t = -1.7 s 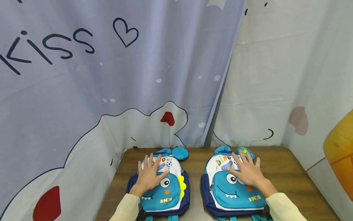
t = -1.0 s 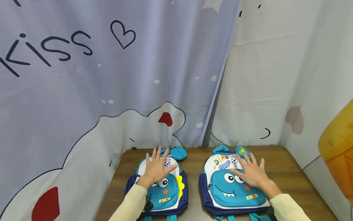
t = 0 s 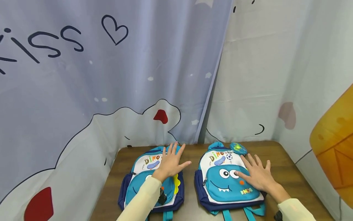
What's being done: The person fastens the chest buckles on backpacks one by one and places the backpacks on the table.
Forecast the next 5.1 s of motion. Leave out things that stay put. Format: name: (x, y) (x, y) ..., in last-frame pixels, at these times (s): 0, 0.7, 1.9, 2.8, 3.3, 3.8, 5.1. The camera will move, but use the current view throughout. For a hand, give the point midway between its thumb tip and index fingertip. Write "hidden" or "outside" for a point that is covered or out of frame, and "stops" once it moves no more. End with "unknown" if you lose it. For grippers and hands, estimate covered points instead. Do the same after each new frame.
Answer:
left hand: (185, 152) (196, 154) (217, 160) (226, 160) (227, 159) (231, 158) (232, 157)
right hand: (236, 163) (243, 168) (247, 173) (246, 174) (245, 174) (246, 174) (245, 177)

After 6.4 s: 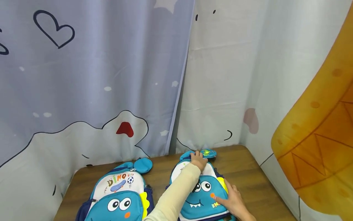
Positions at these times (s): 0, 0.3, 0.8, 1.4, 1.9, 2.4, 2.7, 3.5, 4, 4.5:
blue dinosaur backpack: (200, 192) (200, 191) (200, 191) (198, 192) (198, 188) (199, 183) (201, 180) (207, 179) (207, 180) (204, 180)
left hand: (202, 163) (202, 162) (201, 162) (200, 163) (199, 156) (198, 148) (197, 146) (191, 142) (186, 140) (180, 140)
right hand: (215, 186) (216, 186) (218, 187) (217, 184) (217, 175) (215, 168) (212, 166) (203, 164) (197, 168) (191, 173)

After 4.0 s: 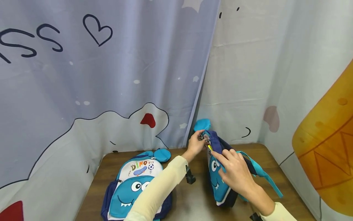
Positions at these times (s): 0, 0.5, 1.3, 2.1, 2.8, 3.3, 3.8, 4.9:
blue dinosaur backpack: (224, 169) (221, 170) (212, 170) (212, 174) (214, 179) stops
left hand: (204, 134) (198, 133) (191, 135) (188, 157) (187, 165) (187, 171) (186, 172) (201, 170)
right hand: (214, 159) (209, 162) (201, 171) (192, 189) (189, 194) (182, 205) (183, 206) (204, 180)

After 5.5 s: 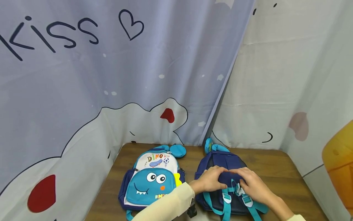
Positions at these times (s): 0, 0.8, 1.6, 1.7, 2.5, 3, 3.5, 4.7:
left hand: (226, 178) (238, 184) (232, 187) (231, 187) (223, 185) (218, 184) stops
right hand: (232, 175) (240, 181) (236, 185) (235, 186) (231, 188) (230, 192) (229, 193) (227, 186)

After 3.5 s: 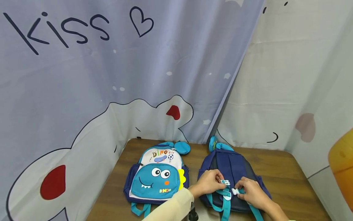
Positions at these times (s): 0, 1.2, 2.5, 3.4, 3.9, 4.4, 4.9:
right hand: (232, 191) (231, 184) (231, 183) (231, 183) (231, 184) (230, 183) (229, 181)

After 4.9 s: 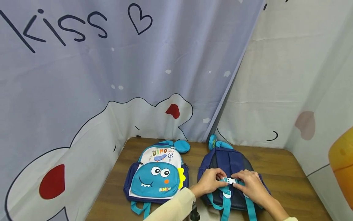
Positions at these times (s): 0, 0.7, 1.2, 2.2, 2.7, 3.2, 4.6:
left hand: (224, 180) (226, 180) (221, 175) (190, 160) (183, 157) (180, 158) (180, 159)
right hand: (229, 180) (228, 180) (224, 174) (205, 162) (194, 160) (185, 165) (178, 174)

